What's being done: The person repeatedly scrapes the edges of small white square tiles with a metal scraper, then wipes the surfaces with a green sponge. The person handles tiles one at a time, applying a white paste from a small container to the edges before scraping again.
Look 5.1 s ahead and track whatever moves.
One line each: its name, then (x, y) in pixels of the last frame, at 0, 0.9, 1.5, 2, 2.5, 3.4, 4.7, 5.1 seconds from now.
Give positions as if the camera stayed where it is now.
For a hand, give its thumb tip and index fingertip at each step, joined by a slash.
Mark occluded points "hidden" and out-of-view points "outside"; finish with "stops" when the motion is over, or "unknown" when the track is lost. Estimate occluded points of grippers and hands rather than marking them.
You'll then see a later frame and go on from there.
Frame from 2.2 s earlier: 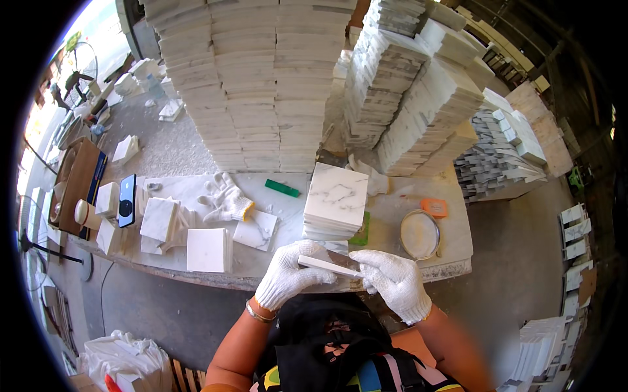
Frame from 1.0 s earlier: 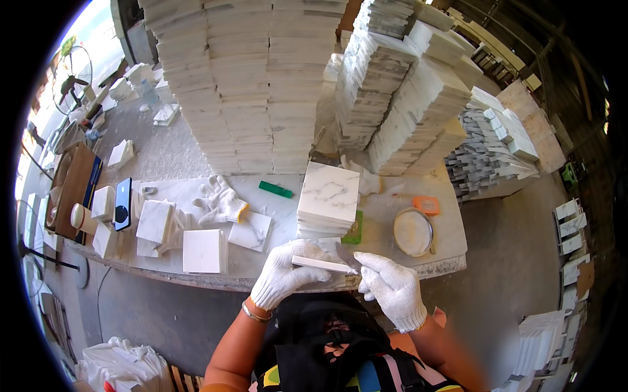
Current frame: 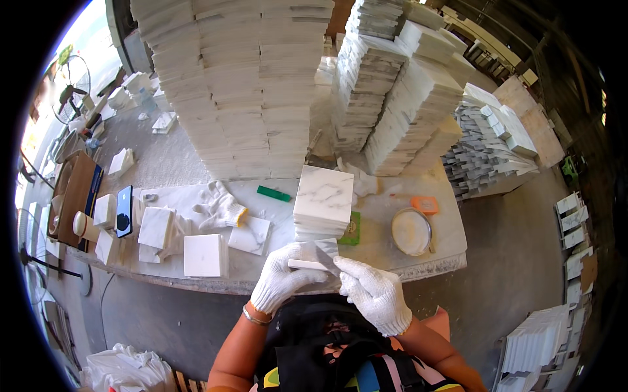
white square marble tile: (314, 266) (234, 250) (291, 271) (322, 271) (324, 272) (325, 275) (323, 273) (323, 270)
metal scraper blade: (328, 262) (280, 287) (378, 258) (391, 266) (361, 255) (333, 261) (341, 266) (345, 263)
left hand: (322, 278)/(319, 262) (208, 250)/(223, 240) (276, 269)/(282, 255) (323, 265)/(314, 235) (311, 304)/(306, 279) (332, 306)/(309, 259) (334, 299)/(310, 260) (333, 298)/(309, 259)
right hand: (349, 277)/(340, 258) (301, 286)/(294, 293) (388, 255)/(382, 257) (404, 272)/(396, 272) (376, 260)/(371, 252) (357, 265)/(348, 256) (362, 275)/(350, 260) (365, 273)/(353, 256)

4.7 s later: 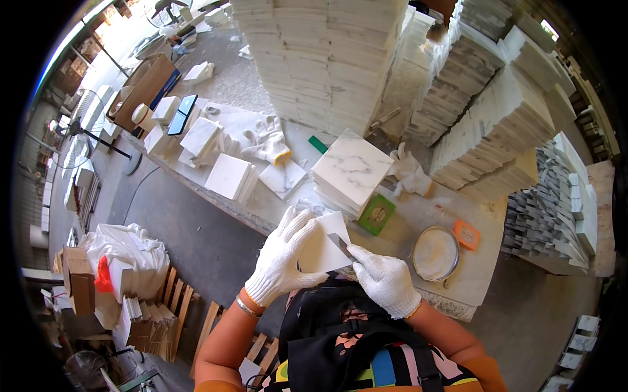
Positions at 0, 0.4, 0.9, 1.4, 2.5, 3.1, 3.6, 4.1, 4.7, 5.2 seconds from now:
metal scraper blade: (341, 246) (346, 245) (342, 243) (340, 245) (339, 239) (341, 244) (339, 246) (335, 244) (340, 256) (346, 268)
left hand: (318, 273)/(315, 224) (319, 272)/(315, 222) (319, 271)/(313, 221) (323, 271)/(315, 221) (321, 271)/(314, 218) (323, 269)/(315, 220) (323, 270)/(313, 219) (322, 269)/(315, 219) (346, 269)/(316, 221) (356, 289)/(339, 271)
right hand: (357, 267)/(352, 245) (361, 266)/(357, 243) (354, 263)/(350, 240) (353, 264)/(348, 240) (360, 250)/(353, 235) (362, 259)/(357, 244) (356, 261)/(351, 245) (350, 261)/(345, 245) (358, 286)/(355, 256) (367, 300)/(363, 262)

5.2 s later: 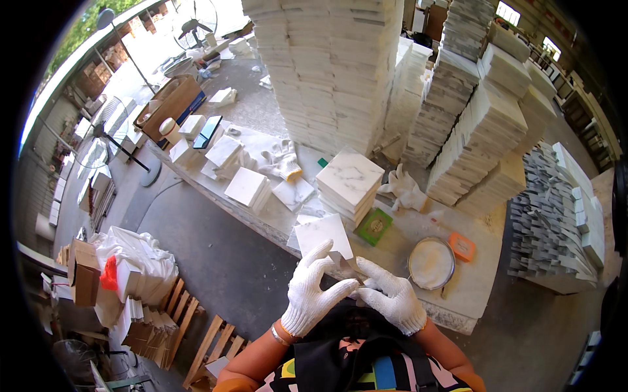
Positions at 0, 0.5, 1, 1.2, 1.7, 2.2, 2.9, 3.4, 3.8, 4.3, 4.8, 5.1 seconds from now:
white square marble tile: (324, 240) (324, 240) (323, 241) (322, 241) (323, 242) (319, 235) (315, 253) (316, 246) (315, 247) (322, 242) (332, 243) (333, 245)
metal scraper blade: (343, 264) (378, 270) (388, 270) (384, 266) (385, 266) (395, 269) (402, 272) (439, 277) (437, 280) stops
green sponge block: (374, 225) (374, 225) (374, 225) (374, 225) (374, 225) (374, 225) (374, 225) (374, 225) (374, 225) (371, 225) (371, 236) (374, 260)
left hand: (351, 283)/(337, 266) (342, 283)/(330, 276) (317, 275)/(317, 237) (329, 297)/(335, 259) (313, 272)/(312, 246) (300, 245)/(303, 229) (308, 226)/(310, 213) (309, 233)/(303, 202) (321, 278)/(319, 236) (328, 273)/(320, 228) (328, 274)/(337, 234) (324, 278)/(337, 237)
right hand: (362, 294)/(359, 260) (377, 288)/(377, 265) (389, 282)/(387, 275) (385, 276)/(384, 272) (387, 276)/(385, 272) (396, 279)/(393, 277) (404, 281)/(401, 279) (440, 288)/(441, 276) (442, 275)/(445, 268) (364, 243)/(376, 220) (371, 247)/(374, 230) (380, 271)/(384, 241)

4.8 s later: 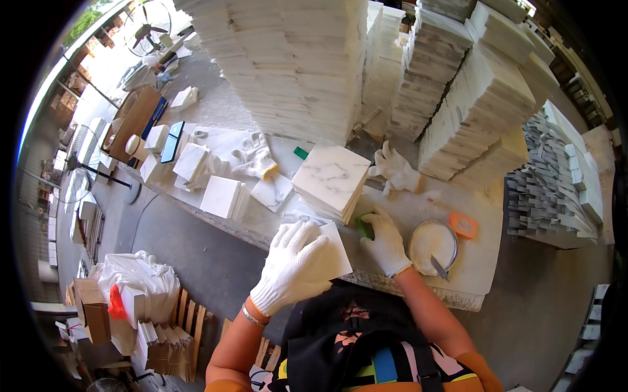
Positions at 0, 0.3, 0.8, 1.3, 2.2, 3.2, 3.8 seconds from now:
green sponge block: (364, 226) (371, 263) (354, 267) (357, 252) (357, 247) (348, 274) (364, 267)
left hand: (324, 282)/(326, 241) (320, 286)/(326, 242) (322, 286)/(331, 245) (323, 287)/(333, 247) (320, 285)/(332, 246) (319, 285)/(331, 246) (306, 297)/(315, 247)
right hand: (365, 238)/(365, 218) (379, 274)/(379, 237) (349, 287)/(363, 255) (353, 266)/(369, 238) (348, 264)/(364, 236) (339, 284)/(355, 254) (369, 270)/(383, 244)

